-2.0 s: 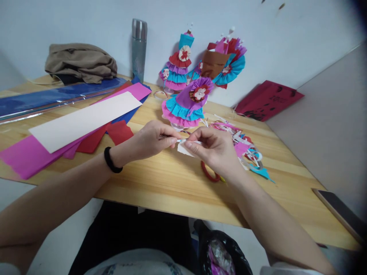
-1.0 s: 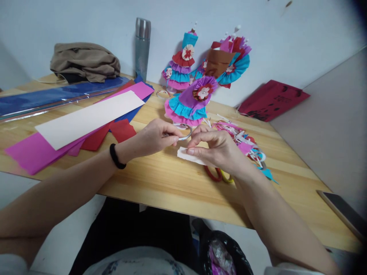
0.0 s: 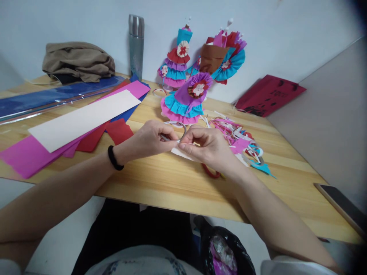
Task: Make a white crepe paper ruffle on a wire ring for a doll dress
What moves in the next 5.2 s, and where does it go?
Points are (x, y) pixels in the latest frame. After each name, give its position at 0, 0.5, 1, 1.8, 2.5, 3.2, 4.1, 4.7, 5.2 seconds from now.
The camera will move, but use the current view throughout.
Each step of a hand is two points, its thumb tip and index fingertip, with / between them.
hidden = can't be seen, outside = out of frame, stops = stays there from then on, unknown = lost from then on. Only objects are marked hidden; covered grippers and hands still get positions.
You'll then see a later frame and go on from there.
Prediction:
white crepe paper strip: (182, 151) (177, 145) (178, 146) (181, 145) (182, 145) (181, 144) (182, 143) (185, 142) (187, 136)
thin white wire ring: (176, 131) (174, 126) (175, 127) (178, 126) (178, 125) (179, 128) (179, 128) (181, 128) (178, 119)
left hand: (177, 143)/(176, 147) (172, 136)/(171, 140) (174, 136)/(172, 141) (178, 136)/(173, 143) (178, 137)/(173, 144) (177, 136)/(175, 141) (178, 136)/(175, 142) (180, 138)/(173, 145) (181, 127)/(173, 136)
right hand: (176, 144)/(185, 148) (178, 142)/(184, 147) (179, 142)/(184, 147) (181, 139)/(187, 143) (181, 138)/(189, 145) (184, 140)/(187, 144) (182, 139)/(185, 143) (181, 139)/(185, 131) (186, 130)/(191, 131)

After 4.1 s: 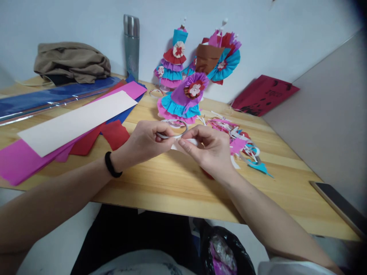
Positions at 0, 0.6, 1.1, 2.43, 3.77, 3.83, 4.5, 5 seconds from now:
white crepe paper strip: (178, 145) (182, 144) (183, 138) (177, 147) stops
thin white wire ring: (175, 129) (177, 130) (174, 120) (175, 134) stops
left hand: (175, 138)/(171, 144) (177, 139)/(170, 147) (177, 128)/(169, 138) (168, 138)/(167, 148) (166, 136)/(165, 144) (166, 136)/(165, 145) (170, 137)/(166, 145) (171, 137)/(166, 147)
right hand: (179, 141)/(182, 145) (177, 141)/(182, 133) (183, 132)/(187, 132) (174, 142)/(177, 140) (179, 141)/(182, 144) (178, 141)/(180, 143) (177, 141)/(178, 144) (178, 140)/(181, 139)

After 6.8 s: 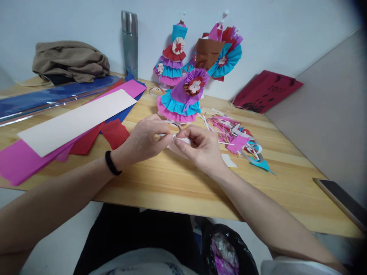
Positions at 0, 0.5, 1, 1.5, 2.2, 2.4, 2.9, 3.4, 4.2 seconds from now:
white crepe paper strip: (177, 145) (177, 144) (178, 143) (180, 143) (177, 140) (178, 137) (179, 141) (179, 139) (180, 149)
right hand: (176, 140)/(177, 143) (176, 139)/(181, 141) (175, 139)/(180, 134) (172, 143)/(178, 140) (172, 144)/(175, 130) (174, 140)/(178, 135) (174, 140)/(176, 144) (176, 137)/(182, 142) (174, 139)/(178, 139)

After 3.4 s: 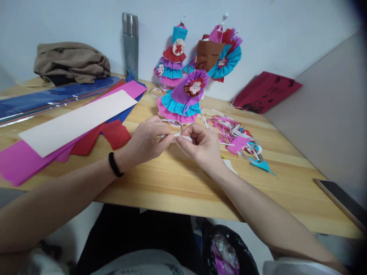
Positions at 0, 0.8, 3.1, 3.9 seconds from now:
white crepe paper strip: (180, 140) (181, 149) (175, 146) (174, 143)
right hand: (176, 138)/(183, 142) (175, 140)/(178, 140) (174, 141)/(175, 138) (177, 139)/(181, 141)

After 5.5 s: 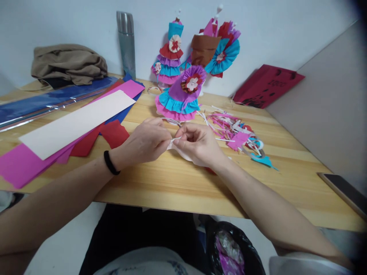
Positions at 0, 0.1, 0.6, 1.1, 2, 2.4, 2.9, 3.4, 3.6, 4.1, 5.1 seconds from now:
white crepe paper strip: (181, 150) (181, 151) (181, 150) (174, 141) (179, 146) (179, 146) (179, 145) (180, 136) (181, 132) (181, 132) (174, 146)
thin white wire ring: (171, 128) (171, 130) hidden hidden (169, 128) (170, 128) (171, 128) (170, 120) (173, 116) (172, 115) (169, 125)
right hand: (171, 142)/(176, 140) (170, 144)/(177, 141) (172, 138)/(173, 137) (170, 143)/(170, 126) (172, 139)/(178, 140) (173, 140)/(177, 141) (174, 139)/(180, 138) (180, 131)/(185, 131) (183, 128)/(187, 127) (182, 128)/(188, 127) (174, 144)/(172, 134)

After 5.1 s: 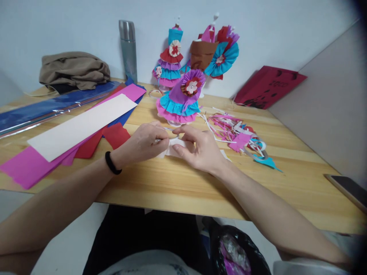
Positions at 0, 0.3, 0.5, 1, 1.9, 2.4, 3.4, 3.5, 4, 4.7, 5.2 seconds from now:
white crepe paper strip: (175, 147) (176, 146) (175, 146) (176, 148) (179, 152) (179, 147) (174, 149) (173, 147) (173, 138) (175, 140) (179, 143)
right hand: (175, 146)/(173, 136) (177, 138)/(182, 141) (175, 141)/(181, 142) (175, 142)/(178, 142) (172, 145)/(178, 143) (178, 136)/(175, 134) (173, 145)/(178, 147) (174, 146)/(181, 147) (177, 143)/(175, 128) (184, 130)/(184, 135) (173, 143)/(180, 142)

